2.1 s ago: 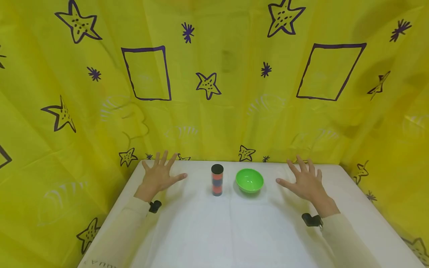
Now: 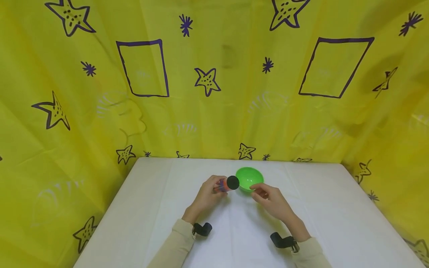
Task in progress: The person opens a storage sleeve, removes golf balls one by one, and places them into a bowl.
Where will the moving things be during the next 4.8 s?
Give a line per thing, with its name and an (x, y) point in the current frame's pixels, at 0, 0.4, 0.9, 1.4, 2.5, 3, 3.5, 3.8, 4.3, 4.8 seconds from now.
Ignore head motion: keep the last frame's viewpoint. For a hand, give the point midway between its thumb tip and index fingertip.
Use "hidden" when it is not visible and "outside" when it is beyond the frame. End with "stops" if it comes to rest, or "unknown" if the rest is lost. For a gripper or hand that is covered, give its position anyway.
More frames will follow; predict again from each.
clear plastic tube sleeve: (225, 185) (229, 188) (230, 191) (229, 193) (226, 193) (226, 192) (224, 191) stops
black round cap: (233, 182) (241, 188) (245, 191) (246, 192) (246, 194) (247, 197) (245, 201) (245, 205) stops
orange golf ball: (227, 184) (233, 188) (237, 191) (238, 193) (236, 194) (234, 192) (233, 191) stops
blue golf ball: (222, 185) (226, 189) (228, 192) (227, 193) (225, 193) (223, 192) (222, 191) stops
left hand: (230, 187) (233, 191) (234, 194) (234, 195) (232, 196) (231, 196) (229, 194) stops
right hand: (254, 193) (252, 192) (247, 192) (246, 195) (247, 195) (250, 199) (248, 204) stops

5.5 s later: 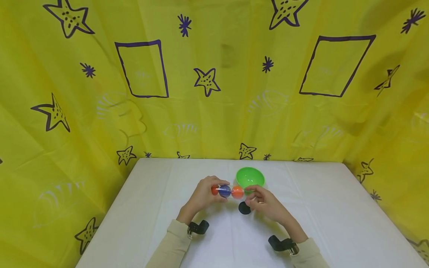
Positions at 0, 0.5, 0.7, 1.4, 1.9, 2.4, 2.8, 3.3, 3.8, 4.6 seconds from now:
orange golf ball: (237, 192) (239, 194) (242, 195) (248, 194) (251, 191) (255, 189) (258, 187) (261, 185) (262, 179) (256, 176)
right hand: (249, 197) (248, 198) (248, 198) (250, 197) (254, 194) (258, 191) (261, 189) (265, 187) (265, 180) (260, 176)

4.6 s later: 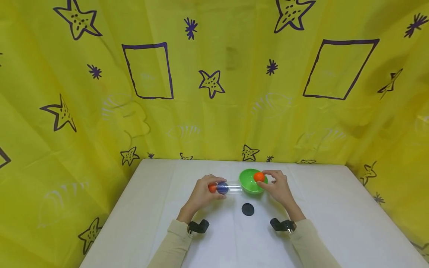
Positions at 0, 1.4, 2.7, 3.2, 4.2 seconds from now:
blue golf ball: (223, 188) (223, 189) (224, 189) (226, 192) (231, 193)
right hand: (263, 178) (259, 178) (261, 189) (250, 197) (249, 198)

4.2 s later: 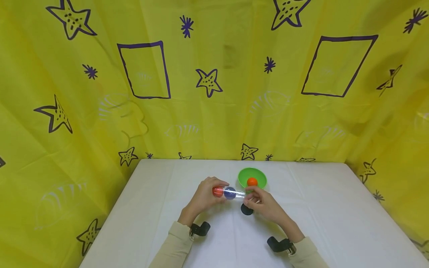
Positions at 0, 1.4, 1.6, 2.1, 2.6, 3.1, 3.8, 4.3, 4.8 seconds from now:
blue golf ball: (229, 193) (250, 193) (251, 191) (255, 188) (263, 184) (266, 180) (261, 173) (257, 172) (256, 172)
orange golf ball: (218, 192) (230, 191) (227, 191) (220, 191) (219, 190) (218, 190) (213, 190) stops
right hand: (247, 197) (253, 194) (254, 193) (258, 190) (267, 184) (270, 180) (265, 172) (261, 171) (260, 171)

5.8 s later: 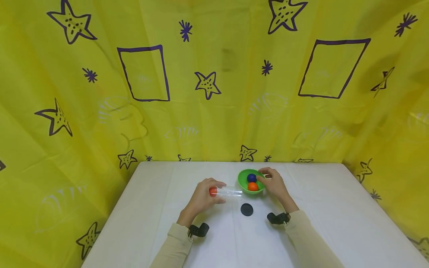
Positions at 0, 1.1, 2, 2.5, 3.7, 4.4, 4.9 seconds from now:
orange golf ball: (213, 191) (216, 193) (241, 195) (247, 194) (255, 188) (259, 184) (261, 176)
right hand: (262, 175) (256, 193) (246, 197) (248, 196) (257, 190) (261, 185) (264, 177)

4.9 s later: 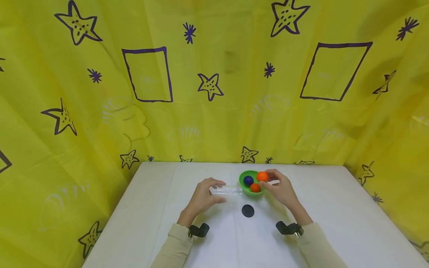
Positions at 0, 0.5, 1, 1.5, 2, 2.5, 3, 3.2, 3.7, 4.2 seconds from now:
right hand: (265, 178) (266, 173) (263, 174) (262, 176) (262, 176) (265, 175) (268, 179) (268, 183) (266, 188) (267, 189)

